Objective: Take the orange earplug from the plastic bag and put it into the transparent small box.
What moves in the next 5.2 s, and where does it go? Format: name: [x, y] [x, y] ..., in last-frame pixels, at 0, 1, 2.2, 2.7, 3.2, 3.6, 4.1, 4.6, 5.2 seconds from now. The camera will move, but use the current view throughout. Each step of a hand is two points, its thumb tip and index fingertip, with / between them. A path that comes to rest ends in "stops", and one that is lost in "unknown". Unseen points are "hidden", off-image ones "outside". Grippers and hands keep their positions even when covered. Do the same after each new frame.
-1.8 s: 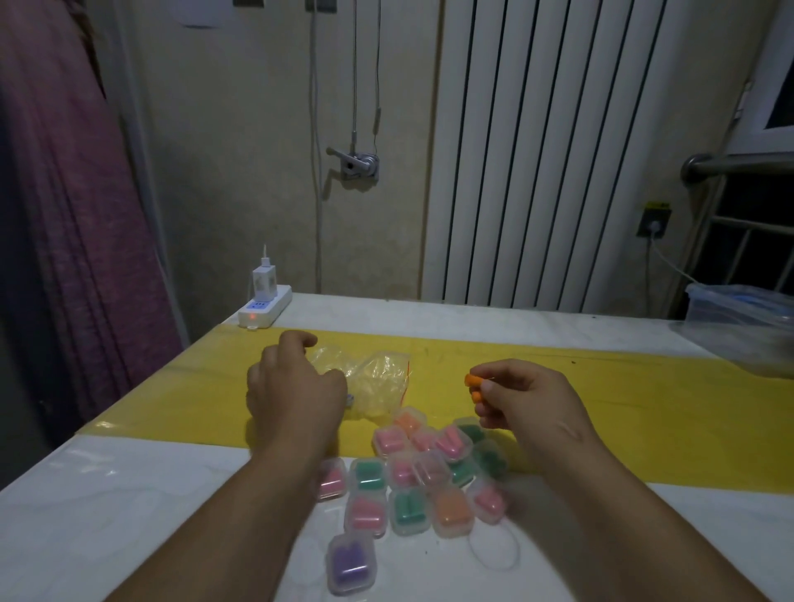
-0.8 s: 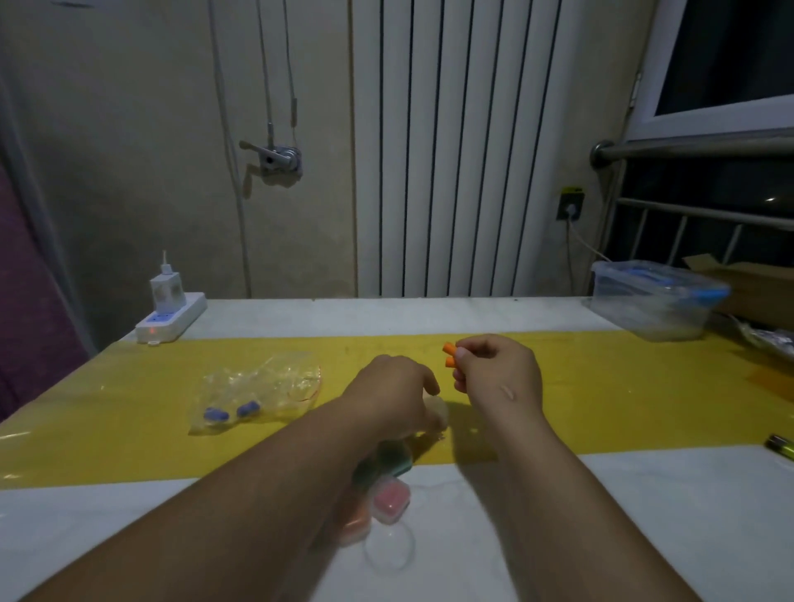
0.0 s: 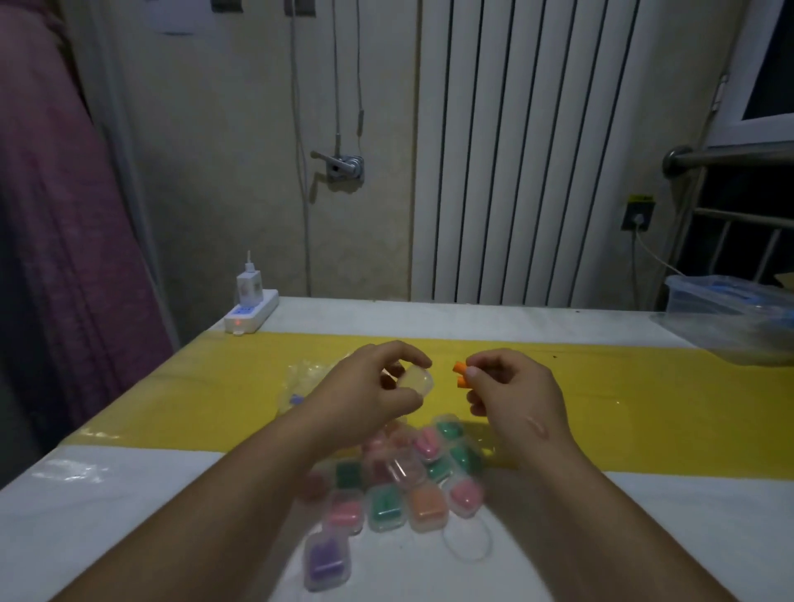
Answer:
pair of orange earplugs: [460, 375] [415, 413] [412, 405] [412, 407] [410, 398] [423, 381] [402, 383] [402, 386] [408, 387]
small transparent box: [416, 381] [405, 391] [398, 380] [400, 376] [389, 373] [388, 391] [385, 390] [385, 388] [392, 385]
left hand: [421, 393]/[434, 363] [405, 406]/[412, 347] [408, 379]/[415, 365] [412, 386]/[397, 372] [362, 356]/[385, 339] [403, 403]/[408, 371] [407, 402]/[408, 369] [408, 401]/[406, 363] [407, 398]/[401, 356]
right hand: [469, 365]/[465, 362] [414, 374]/[407, 403] [415, 373]/[408, 402] [414, 371]/[404, 397] [419, 382]/[408, 391] [434, 371]/[425, 369] [413, 384]/[410, 380] [414, 378]/[405, 373] [421, 374]/[425, 363]

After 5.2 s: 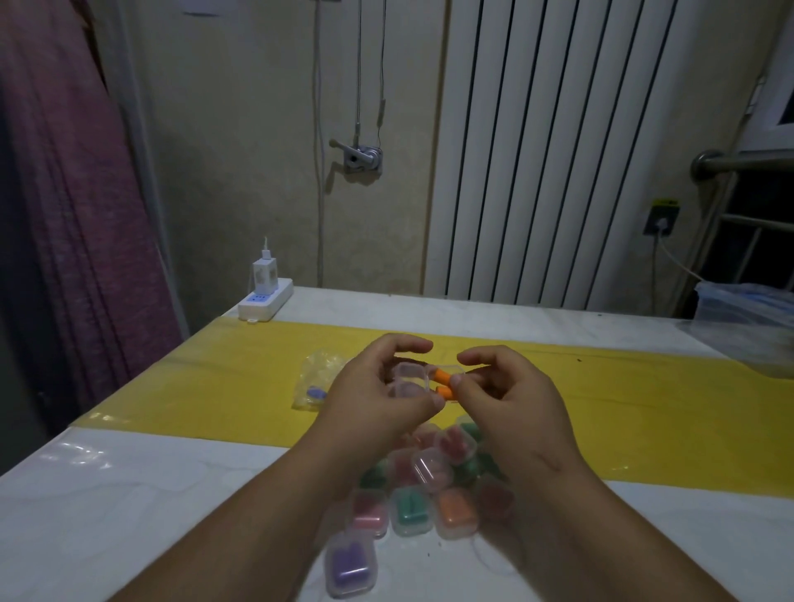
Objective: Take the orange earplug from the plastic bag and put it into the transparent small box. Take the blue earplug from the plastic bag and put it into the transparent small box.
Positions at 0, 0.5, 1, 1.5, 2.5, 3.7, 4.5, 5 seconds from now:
pair of orange earplugs: [443, 384] [445, 378] [473, 366] [490, 435] [489, 456] stops
pair of blue earplugs: [316, 393] [316, 393] hidden hidden hidden [402, 361] [426, 374] [426, 380]
small transparent box: [424, 381] [444, 377] [474, 366] [490, 434] [488, 454] stops
clear plastic bag: [320, 376] [320, 376] [320, 376] [320, 376] [393, 356] [454, 339] [455, 364] [456, 365]
left hand: [439, 396]/[433, 350] [435, 383]/[440, 354] [388, 364]/[400, 344] [373, 372]/[392, 353] [389, 384]/[382, 336] [396, 374]/[398, 343] [420, 385]/[417, 366] [423, 388]/[418, 371]
right hand: [453, 371]/[458, 359] [471, 359]/[455, 362] [480, 355]/[485, 355] [489, 421]/[500, 426] [471, 377]/[459, 377] [512, 344]/[511, 336] [460, 364]/[444, 372] [466, 358]/[445, 386]

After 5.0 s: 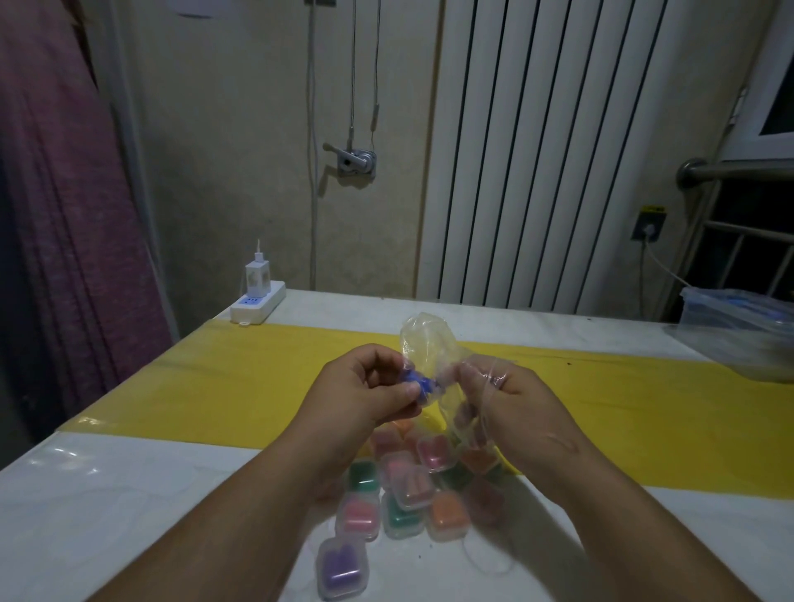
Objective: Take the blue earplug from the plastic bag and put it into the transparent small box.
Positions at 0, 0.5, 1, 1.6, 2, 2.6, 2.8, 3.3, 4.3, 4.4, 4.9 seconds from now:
pair of blue earplugs: [418, 384] [420, 384] [427, 390] [436, 391] [440, 386] [437, 387] [443, 382] [459, 370] [447, 389] [446, 387] [443, 382]
clear plastic bag: [447, 369] [446, 369] [442, 374] [442, 376] [444, 373] [442, 375] [443, 374] [440, 364] [325, 378] stops
left hand: [415, 391]/[410, 374] [416, 391]/[411, 373] [421, 395]/[406, 388] [423, 395]/[413, 394] [415, 392]/[419, 385] [415, 391]/[415, 389] [409, 386]/[421, 383] [381, 368]/[394, 367] [426, 389]/[446, 371] [424, 388]/[435, 377] [428, 391]/[428, 383]
right hand: [457, 361]/[437, 390] [450, 363]/[433, 386] [428, 396]/[433, 396] [424, 398]/[423, 402] [425, 386]/[429, 391] [419, 386]/[428, 409] [428, 383]/[433, 399] [444, 373]/[444, 369] [442, 391]/[454, 381] [443, 389]/[453, 378] [453, 377]/[451, 376]

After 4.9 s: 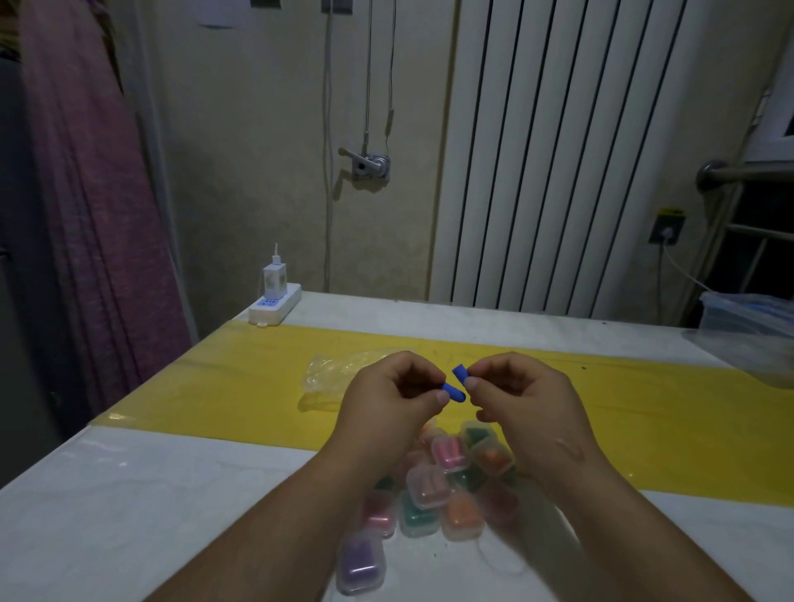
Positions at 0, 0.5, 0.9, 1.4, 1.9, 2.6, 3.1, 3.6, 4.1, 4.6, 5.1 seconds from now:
pair of blue earplugs: [458, 384] [484, 373] [537, 359] [557, 359] [536, 364] [468, 397] [466, 406] [468, 405] [456, 411] [460, 397] [451, 385]
small transparent box: hidden hidden [526, 403] [525, 406] [496, 369] [442, 379] [453, 389] [444, 380] [445, 382] [434, 393] [429, 388]
left hand: [444, 393]/[444, 385] [442, 391]/[450, 385] [473, 378]/[478, 372] [527, 406]/[532, 386] [502, 367]/[507, 348] [440, 396]/[449, 355] [442, 403]/[463, 367] [451, 397]/[454, 371] [445, 379]/[454, 355] [442, 405]/[456, 371] [454, 408]/[450, 364]
right hand: [469, 379]/[466, 378] [487, 381]/[489, 370] [541, 365]/[543, 357] [558, 361]/[565, 358] [536, 367]/[540, 361] [481, 397]/[464, 392] [459, 375]/[450, 391] [466, 379]/[457, 399] [457, 385]/[447, 405] [467, 388]/[461, 385] [460, 383]/[461, 382]

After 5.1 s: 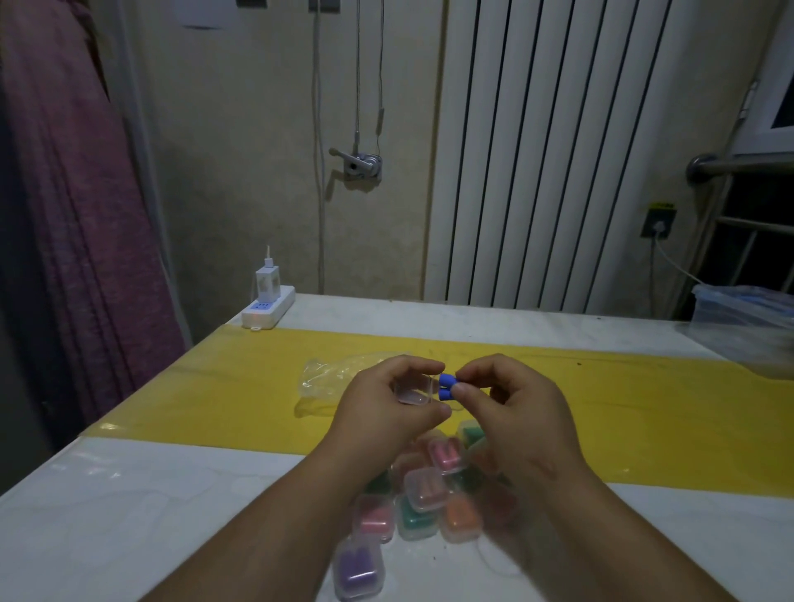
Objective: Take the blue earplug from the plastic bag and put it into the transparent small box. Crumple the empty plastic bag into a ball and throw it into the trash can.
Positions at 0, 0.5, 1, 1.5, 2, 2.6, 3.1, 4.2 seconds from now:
pair of blue earplugs: [447, 386] [446, 391] [446, 389] [454, 385] [451, 382] [447, 382] [463, 379] hidden
small transparent box: [424, 390] [425, 389] [428, 386] [452, 380] [451, 382] [446, 381] [464, 379] hidden
left hand: [450, 409]/[445, 365] [454, 410]/[447, 366] [453, 410]/[438, 343] [437, 380]/[442, 347] [438, 383]/[440, 355] [432, 384]/[442, 367] [416, 372]/[425, 356] [347, 414]/[357, 418]
right hand: [455, 384]/[456, 383] [456, 378]/[449, 376] [458, 374]/[455, 375] [462, 370]/[470, 369] [488, 351]/[457, 369] [462, 374]/[442, 378] [469, 366]/[464, 367] [456, 381]/[452, 387]

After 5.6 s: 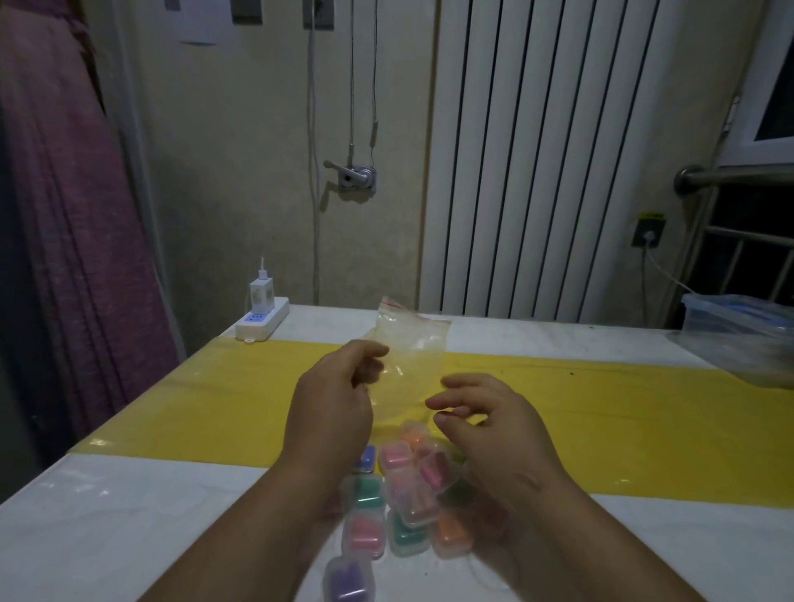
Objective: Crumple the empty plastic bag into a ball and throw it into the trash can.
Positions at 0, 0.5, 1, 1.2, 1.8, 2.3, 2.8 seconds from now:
clear plastic bag: [404, 356] [416, 386] [411, 376] [428, 379] [384, 382] [5, 455] outside
left hand: [347, 385]/[387, 347] [402, 394]/[421, 356] [401, 389]/[400, 380] [410, 406]/[439, 379] [388, 379]/[382, 379] [70, 439]/[88, 422] outside
right hand: [433, 408]/[424, 399] [435, 398]/[434, 404] [428, 390]/[433, 386] [441, 385]/[451, 371] [385, 374]/[396, 365] [58, 431]/[75, 436] outside

